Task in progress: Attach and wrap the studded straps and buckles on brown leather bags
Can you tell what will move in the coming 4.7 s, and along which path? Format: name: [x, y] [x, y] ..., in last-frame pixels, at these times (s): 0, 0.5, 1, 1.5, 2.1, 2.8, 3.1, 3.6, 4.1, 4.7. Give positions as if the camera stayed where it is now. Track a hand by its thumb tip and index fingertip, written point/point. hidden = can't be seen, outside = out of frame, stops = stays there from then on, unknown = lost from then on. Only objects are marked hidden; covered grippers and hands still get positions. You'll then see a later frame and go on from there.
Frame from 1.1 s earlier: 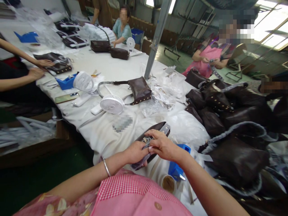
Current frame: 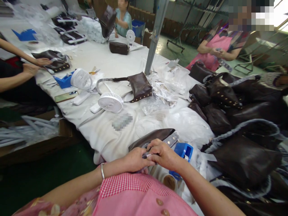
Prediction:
brown leather bag with studded strap: [152, 142] [152, 143] [152, 143] [152, 144] [152, 144] [156, 145] [156, 145] [155, 144] [153, 143] [153, 143]
small white wrapping paper: [149, 157] [149, 158] [149, 159] [150, 163] [149, 159] [149, 160] [149, 161] [151, 164] stops
left hand: [154, 164]/[152, 163] [154, 165]/[153, 168] [154, 164]/[152, 171] [154, 166]/[152, 175] [151, 165]/[149, 174] [152, 165]/[149, 174] [151, 164]/[149, 172] [153, 163]/[148, 173] [152, 163]/[147, 173] [151, 164]/[146, 176]
right hand: [147, 158]/[148, 161] [150, 149]/[151, 154] [148, 154]/[147, 155] [149, 156]/[150, 163] [150, 170]/[146, 152] [152, 175]/[147, 155] [152, 176]/[148, 154] [149, 159]/[148, 157] [148, 155]/[147, 159] [149, 157]/[151, 163]

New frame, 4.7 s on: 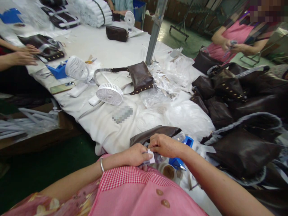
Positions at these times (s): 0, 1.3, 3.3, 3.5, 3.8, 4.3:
brown leather bag with studded strap: [154, 136] [155, 137] [167, 148] [167, 148] [165, 144] [161, 138]
small white wrapping paper: [151, 157] [150, 154] [157, 155] [158, 155] [155, 152] [154, 149]
piece of clear tape: hidden hidden hidden [186, 174] [186, 177] [157, 150]
left hand: [153, 157]/[148, 168] [154, 156]/[151, 166] [160, 157]/[153, 161] [161, 157]/[154, 162] [156, 153]/[152, 158] [152, 151]/[149, 150]
right hand: [150, 150]/[152, 156] [151, 163]/[154, 158] [190, 173]/[188, 176] [185, 176]/[183, 178] [181, 175]/[182, 182] [157, 149]/[157, 156]

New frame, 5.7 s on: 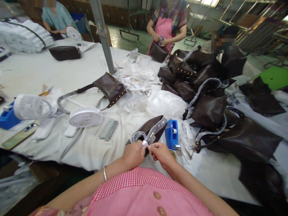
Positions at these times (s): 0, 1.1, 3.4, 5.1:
brown leather bag with studded strap: [148, 134] [144, 139] [52, 60] [52, 60]
brown leather bag with studded strap: [248, 139] [248, 139] [248, 139] [252, 125]

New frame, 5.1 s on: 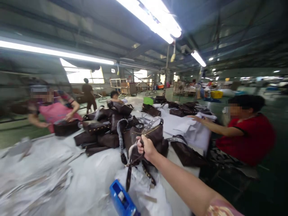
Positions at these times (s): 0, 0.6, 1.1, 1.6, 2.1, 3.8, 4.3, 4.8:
brown leather bag with studded strap: [145, 143] outside outside outside outside hidden hidden outside
small white wrapping paper: hidden hidden hidden hidden hidden [129, 169] [128, 168] [123, 167]
right hand: [142, 136]/[137, 139] outside outside outside outside [129, 182]/[130, 179] [124, 179]/[125, 176] [120, 172]/[121, 173]

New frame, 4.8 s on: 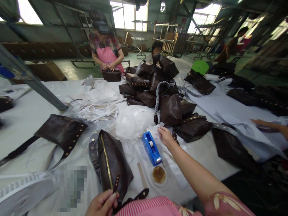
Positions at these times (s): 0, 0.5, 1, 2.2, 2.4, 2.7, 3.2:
brown leather bag with studded strap: [113, 163] [101, 174] [100, 175] [98, 175] [98, 176] stops
small white wrapping paper: [161, 125] [115, 203] [115, 211] [118, 179] [120, 179] [119, 180] [115, 191]
left hand: [117, 193]/[117, 204] [106, 201]/[111, 204] [109, 203]/[112, 209] [110, 205]/outside [108, 205]/outside [108, 207]/outside [110, 208]/outside
right hand: [157, 128]/[157, 129] [115, 198]/[115, 194] outside [121, 177]/[126, 182] [121, 177]/[127, 182] [121, 178]/[126, 183] [117, 187]/[122, 193]

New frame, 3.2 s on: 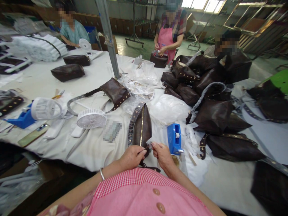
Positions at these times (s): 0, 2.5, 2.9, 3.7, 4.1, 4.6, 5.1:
brown leather bag with studded strap: [141, 128] [145, 134] [144, 132] [144, 131] [145, 130] [146, 131] [152, 131]
small white wrapping paper: [150, 145] [140, 157] [138, 156] [138, 155] [138, 154] [142, 153] [149, 151]
right hand: [153, 143]/[153, 149] [148, 157]/[144, 157] [143, 162]/[140, 158] [143, 155]/[142, 157] [142, 154]/[142, 158] [159, 152]/[153, 148] [181, 143]/[181, 145]

